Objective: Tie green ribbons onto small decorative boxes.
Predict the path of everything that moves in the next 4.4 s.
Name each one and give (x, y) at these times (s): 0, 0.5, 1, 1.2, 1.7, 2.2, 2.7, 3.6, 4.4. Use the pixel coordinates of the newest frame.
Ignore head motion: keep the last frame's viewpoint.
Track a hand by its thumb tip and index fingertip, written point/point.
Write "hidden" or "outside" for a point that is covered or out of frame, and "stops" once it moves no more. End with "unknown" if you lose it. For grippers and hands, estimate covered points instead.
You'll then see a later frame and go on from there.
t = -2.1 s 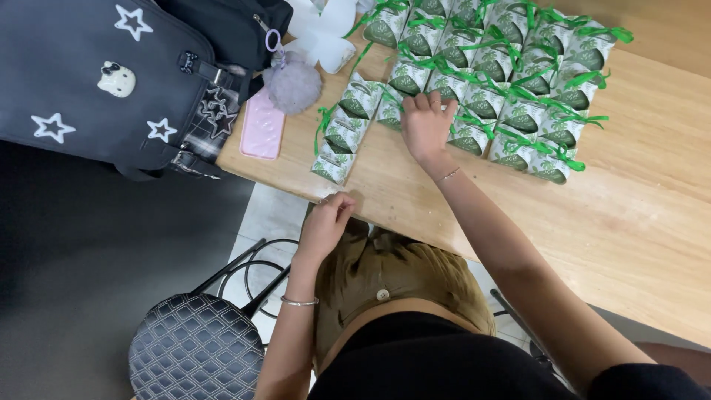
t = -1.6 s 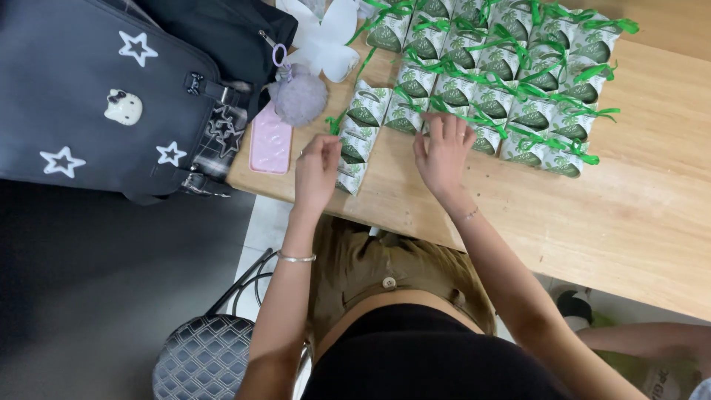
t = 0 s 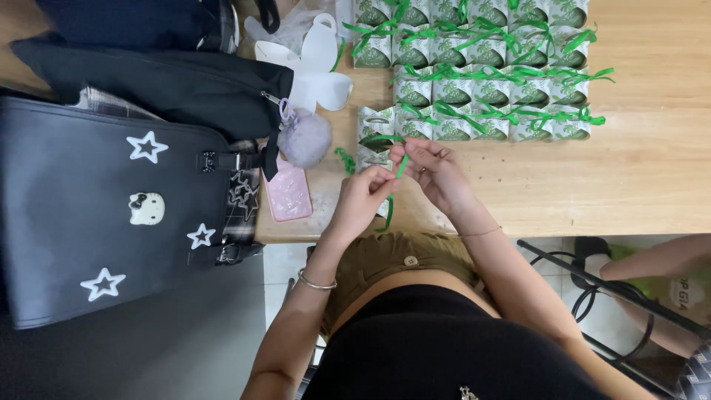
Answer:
small green and white gift box: (375, 123) (375, 123) (383, 131) (385, 125) (444, 164) (442, 182) (437, 176) stops
green ribbon: (401, 167) (428, 175) (458, 198) (460, 203) (443, 188) (434, 182) (428, 193) (419, 177) (427, 173)
left hand: (396, 182)/(393, 179) (410, 201)/(405, 196) (376, 131)/(374, 120) (372, 121)/(367, 114) (429, 155)/(422, 152) (432, 178)/(428, 173) (421, 183)/(427, 172) (390, 169)/(383, 167) (408, 159)/(410, 149)
right hand: (416, 148)/(405, 140) (449, 151)/(440, 143) (460, 159)/(460, 157) (456, 160)/(453, 156) (446, 172)/(445, 170) (440, 182)/(439, 182) (437, 184)/(430, 181) (450, 197)/(447, 195) (468, 187)/(458, 171)

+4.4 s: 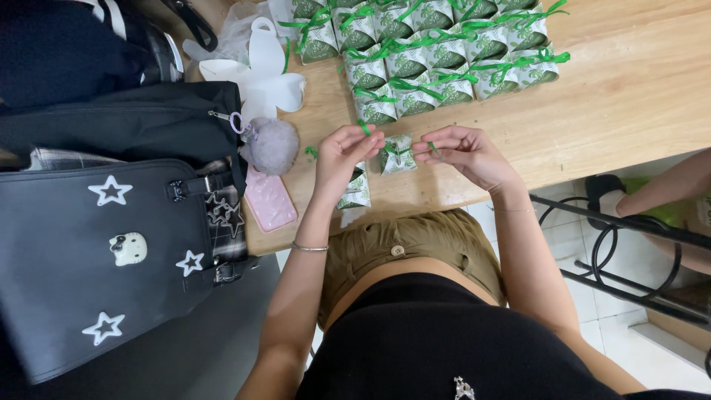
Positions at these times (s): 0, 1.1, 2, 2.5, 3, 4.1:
green ribbon: (394, 149) (398, 139) (396, 148) (395, 140) (397, 149) (413, 158)
left hand: (371, 139)/(372, 128) (393, 135)/(386, 126) (391, 142)/(385, 128) (390, 142)/(383, 130) (339, 145)/(331, 138) (404, 173)/(400, 149)
right hand: (438, 153)/(425, 139) (404, 146)/(402, 126) (406, 148)/(403, 144) (403, 143)/(403, 145) (459, 149)/(465, 154) (429, 171)/(430, 148)

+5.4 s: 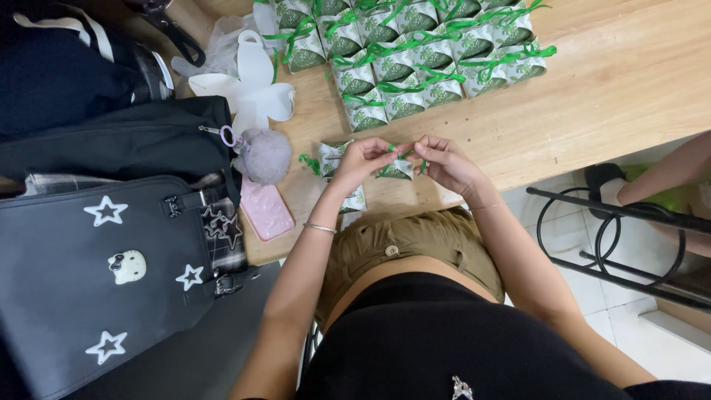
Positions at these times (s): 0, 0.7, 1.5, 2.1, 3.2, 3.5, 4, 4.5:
small green and white gift box: (397, 166) (397, 166) (397, 166) (397, 166) (397, 166) (397, 166) (397, 166) (355, 154)
green ribbon: (404, 156) (398, 148) (396, 149) (397, 154) (404, 154) (399, 158) (397, 159) (377, 140)
left hand: (393, 157)/(394, 154) (395, 156)/(389, 151) (397, 154)/(388, 146) (395, 154)/(393, 149) (393, 155)/(385, 148) (384, 154)/(376, 148) (379, 153)/(370, 145) (318, 179)/(316, 177)
right hand: (420, 145)/(413, 148) (409, 149)/(402, 145) (402, 156)/(405, 146) (405, 154)/(406, 153) (414, 161)/(417, 157) (420, 163)/(425, 161) (422, 165)/(428, 149) (385, 142)/(376, 135)

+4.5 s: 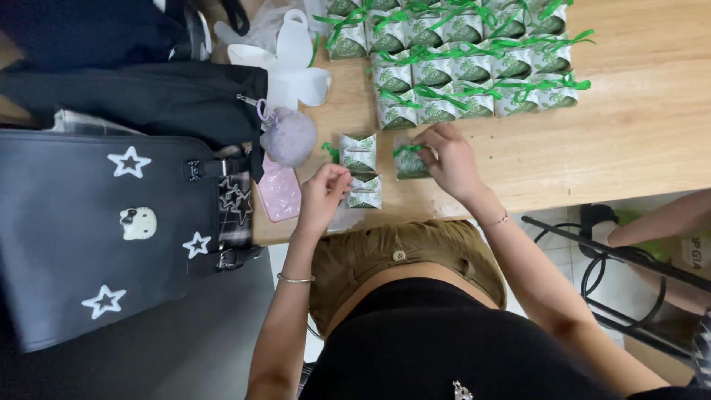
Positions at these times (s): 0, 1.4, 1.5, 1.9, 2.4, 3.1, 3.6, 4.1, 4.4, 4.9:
small green and white gift box: (412, 159) (369, 80) stops
small green and white gift box: (358, 153) (358, 153) (358, 153) (358, 153) (358, 153) (358, 153) (384, 166) (389, 160) (390, 163) (385, 174)
small green and white gift box: (363, 191) (363, 191) (363, 191) (363, 191) (363, 191) (363, 191) (363, 191) (407, 220) (398, 215) (398, 215)
green ribbon: (409, 149) hidden hidden hidden (369, 74) stops
green ribbon: (314, 49) hidden hidden hidden (384, 82) (467, 179) (516, 162) (476, 156) (465, 155) (441, 150)
left hand: (347, 176)/(345, 174) (319, 184)/(315, 183) (316, 185)/(312, 184) (315, 186)/(313, 185) (343, 162)/(322, 124) (452, 214)/(440, 209) (384, 165)/(380, 160) (387, 167)/(379, 167) (386, 171)/(387, 159) (381, 166)/(376, 164)
right hand: (423, 152)/(417, 144) (320, 48)/(322, 30) (320, 42)/(311, 15) (326, 55)/(329, 41) (410, 92)/(408, 94) (509, 143)/(503, 130) (568, 132)/(570, 130) (411, 152)/(409, 149) (396, 160)/(396, 157) (393, 163)/(390, 160)

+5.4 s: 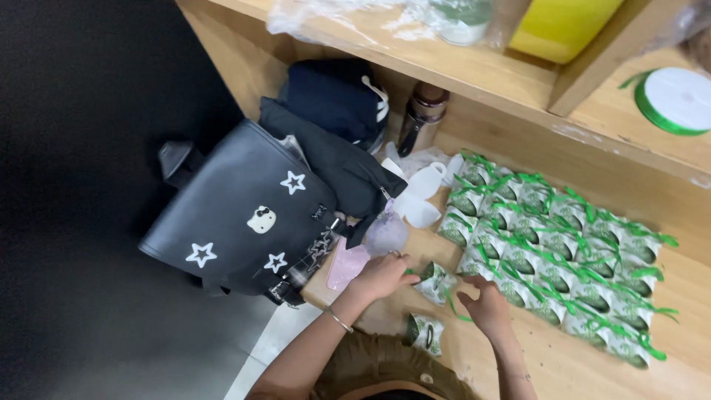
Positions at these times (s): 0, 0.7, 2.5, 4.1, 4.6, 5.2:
small green and white gift box: (435, 283) (435, 283) (435, 283) (435, 283) (435, 283) (431, 258)
green ribbon: (451, 302) (451, 302) (451, 302) (451, 302) (451, 302) (433, 284)
white tissue: hidden outside (441, 140) hidden hidden hidden
left hand: (416, 279)/(405, 267) outside (405, 138)/(406, 144) (463, 348)/(459, 318) (419, 274)/(409, 251) (414, 258)/(420, 242)
right hand: (459, 294)/(466, 277) outside (475, 52)/(466, 5) unknown

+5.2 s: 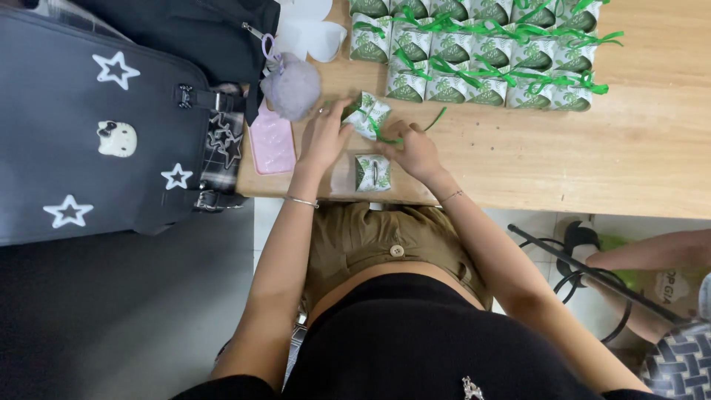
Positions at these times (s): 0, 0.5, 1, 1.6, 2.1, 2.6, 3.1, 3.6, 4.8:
small green and white gift box: (367, 116) (366, 116) (359, 112) (359, 116) (376, 120) (365, 128) (365, 128) (374, 116) (374, 128)
green ribbon: (386, 139) (381, 122) (375, 115) (378, 105) (396, 108) (393, 107) (374, 118) (382, 91) (383, 102)
left hand: (350, 126)/(347, 104) (342, 114)/(337, 114) (323, 96)/(324, 102) (344, 98)/(342, 93) (394, 124)/(386, 102) (386, 93)/(384, 97) (371, 89)/(373, 90) (376, 92)/(371, 90) (380, 105)/(378, 101)
right hand: (381, 147)/(389, 133) (409, 144)/(413, 145) (423, 130)/(418, 122) (419, 113)/(414, 113) (399, 115)/(397, 116) (420, 117)/(414, 114) (414, 84)/(409, 84) (402, 90)/(399, 88) (386, 111)/(389, 104)

